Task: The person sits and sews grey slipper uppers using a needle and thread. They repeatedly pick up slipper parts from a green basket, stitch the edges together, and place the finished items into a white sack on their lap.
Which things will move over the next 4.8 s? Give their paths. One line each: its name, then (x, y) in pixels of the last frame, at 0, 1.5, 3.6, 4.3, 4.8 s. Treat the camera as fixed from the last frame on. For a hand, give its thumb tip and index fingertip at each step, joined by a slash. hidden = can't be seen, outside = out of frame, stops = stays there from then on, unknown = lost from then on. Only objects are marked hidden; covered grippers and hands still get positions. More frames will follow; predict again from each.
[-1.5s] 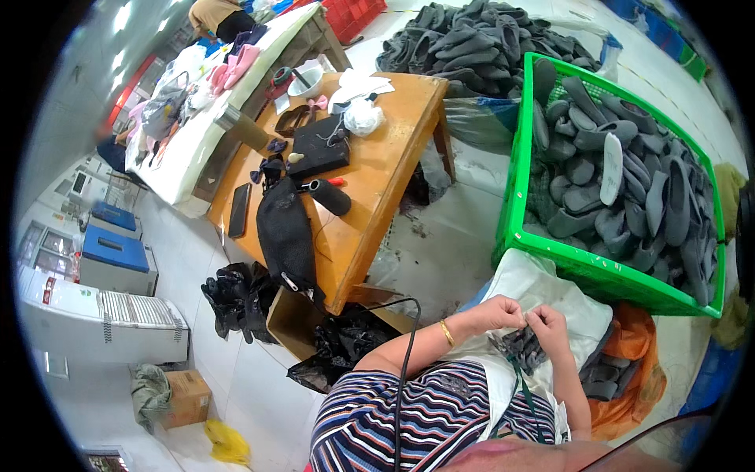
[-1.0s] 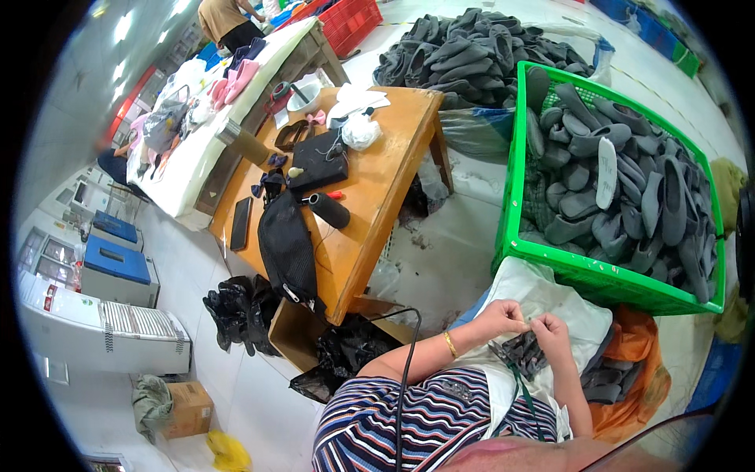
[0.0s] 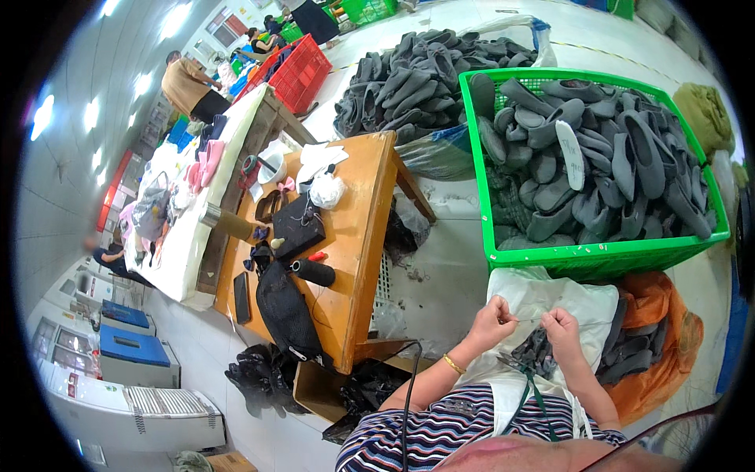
sewing needle with thread: (530, 320) (538, 317) hidden (596, 332) (567, 333)
left hand: (515, 321)/(504, 314) (415, 283)/(420, 290) (488, 295)/(488, 297) (464, 279)/(456, 282) (516, 305)/(513, 301)
right hand: (544, 317)/(545, 327) (650, 342)/(652, 344) unknown

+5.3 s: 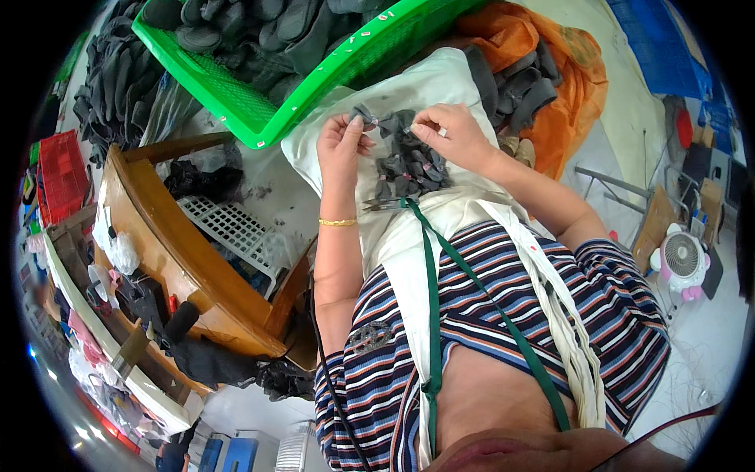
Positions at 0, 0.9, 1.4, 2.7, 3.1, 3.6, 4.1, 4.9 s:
sewing needle with thread: (410, 127) (396, 156) (386, 175) (389, 188) hidden hidden hidden (666, 128)
grey fabric bow: (367, 118) (381, 154) (382, 183) (394, 196) (387, 189) (384, 186) (355, 176) (307, 159)
left hand: (362, 118)/(360, 122) (379, 165)/(372, 155) (373, 189)/(368, 177) (383, 200)/(380, 190) (389, 200)/(383, 189) (393, 190)/(388, 180) (381, 181)/(378, 173) (306, 171)/(300, 170)
right hand: (417, 132)/(420, 125) (404, 132)/(400, 123) (400, 174)/(392, 170) (397, 188)/(398, 191) (392, 180)/(388, 176) (395, 179)/(393, 170) (385, 218)/(375, 217) (676, 122)/(673, 123)

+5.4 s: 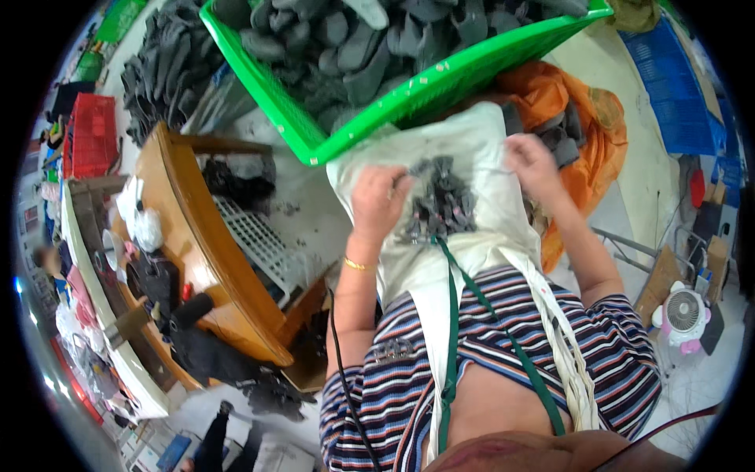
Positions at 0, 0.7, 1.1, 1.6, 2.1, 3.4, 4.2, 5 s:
grey fabric bow: (415, 170) (459, 152) (451, 155) (448, 160) (456, 155) (443, 121) (406, 166) (401, 220)
grey slipper: outside outside outside outside (383, 20) (388, 171) (406, 208) (405, 214)
left hand: (405, 180)/(400, 173) (406, 41)/(405, 38) outside (430, 10)/(415, 16) (355, 47)/(351, 49) (440, 179)/(428, 161) (425, 226)/(419, 223) (408, 209)/(408, 207)
right hand: (511, 158)/(510, 145) (472, 158)/(476, 153) (459, 171)/(463, 163) (458, 175)/(461, 165) (465, 170)/(470, 161) (467, 128)/(463, 131) (418, 161)/(424, 154) (418, 216)/(415, 215)

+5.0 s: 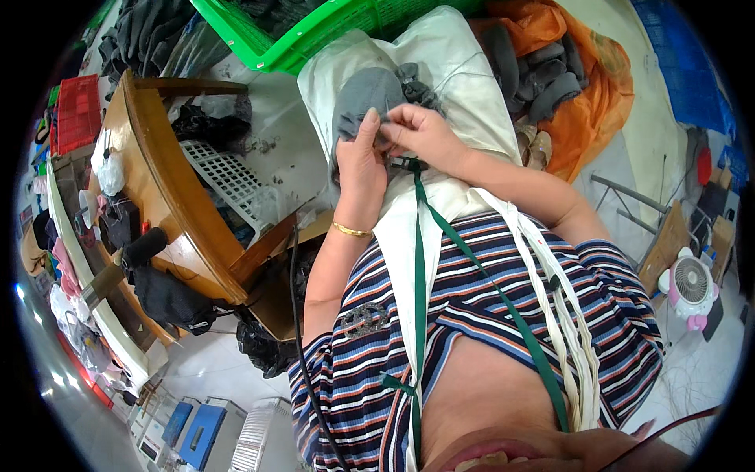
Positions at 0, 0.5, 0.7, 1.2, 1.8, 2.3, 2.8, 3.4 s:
sewing needle with thread: hidden (398, 104) (387, 110) (385, 112) (384, 112) (383, 115) hidden hidden
grey slipper: (362, 116) (363, 115) (364, 116) (364, 115) (365, 116) (363, 118) (360, 116) (360, 134)
left hand: (371, 114)/(372, 115) (366, 107)/(366, 102) (367, 111)/(367, 106) (366, 112)/(369, 111) (371, 116)/(371, 110) (366, 114)/(366, 112) (382, 126)/(389, 116) (395, 124)/(393, 114)
right hand: (384, 124)/(383, 125) (405, 106)/(402, 104) (395, 115)/(396, 115) (401, 116)/(395, 113) (397, 118)/(394, 113) (397, 122)/(390, 114) (386, 109)/(391, 103) (389, 104)/(390, 102)

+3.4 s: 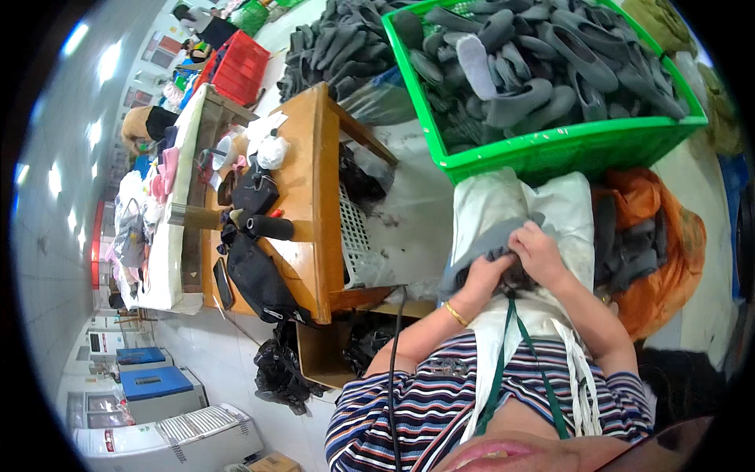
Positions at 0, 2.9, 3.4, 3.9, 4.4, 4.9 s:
grey fabric bow: hidden hidden (511, 237) (519, 234) (527, 230) (537, 226)
grey slipper: (484, 251) (502, 234) (519, 233) (519, 243) (515, 233) (530, 233)
left hand: (510, 255)/(511, 247) (496, 231)/(504, 238) (510, 235)/(515, 237) (515, 254)/(517, 241) (533, 231)/(523, 227) (547, 236)/(533, 231)

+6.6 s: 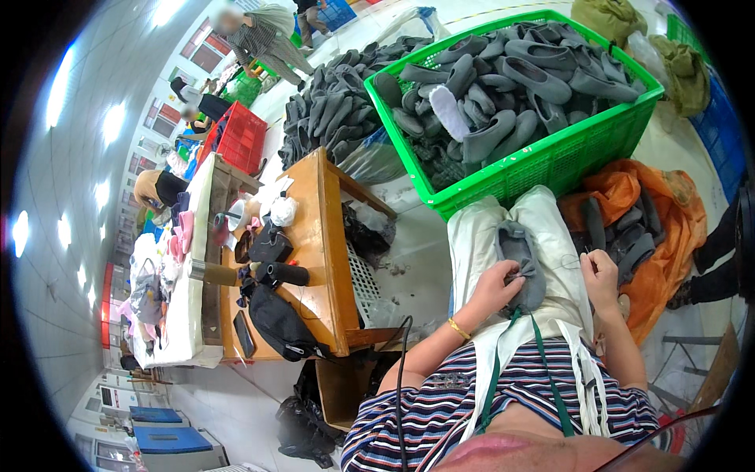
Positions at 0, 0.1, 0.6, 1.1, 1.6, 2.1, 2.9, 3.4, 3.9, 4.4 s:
sewing needle with thread: (582, 253) (582, 254) (556, 266) (526, 278) (522, 281) (521, 282) (523, 286) stops
left hand: (523, 278)/(517, 270) (520, 279)/(516, 269) (514, 277)/(512, 279) (509, 276)/(512, 281) (508, 277)/(511, 280) (507, 278)/(511, 280) (514, 284)/(514, 280) (521, 286)/(520, 283) stops
right hand: (585, 257)/(591, 264) (584, 260)/(590, 266) (581, 260)/(581, 250) (534, 286)/(531, 282) (531, 288)/(529, 282) (530, 289)/(528, 283) (528, 291)/(524, 291) (528, 290)/(525, 293) (532, 294)/(525, 290) (529, 295)/(526, 298)

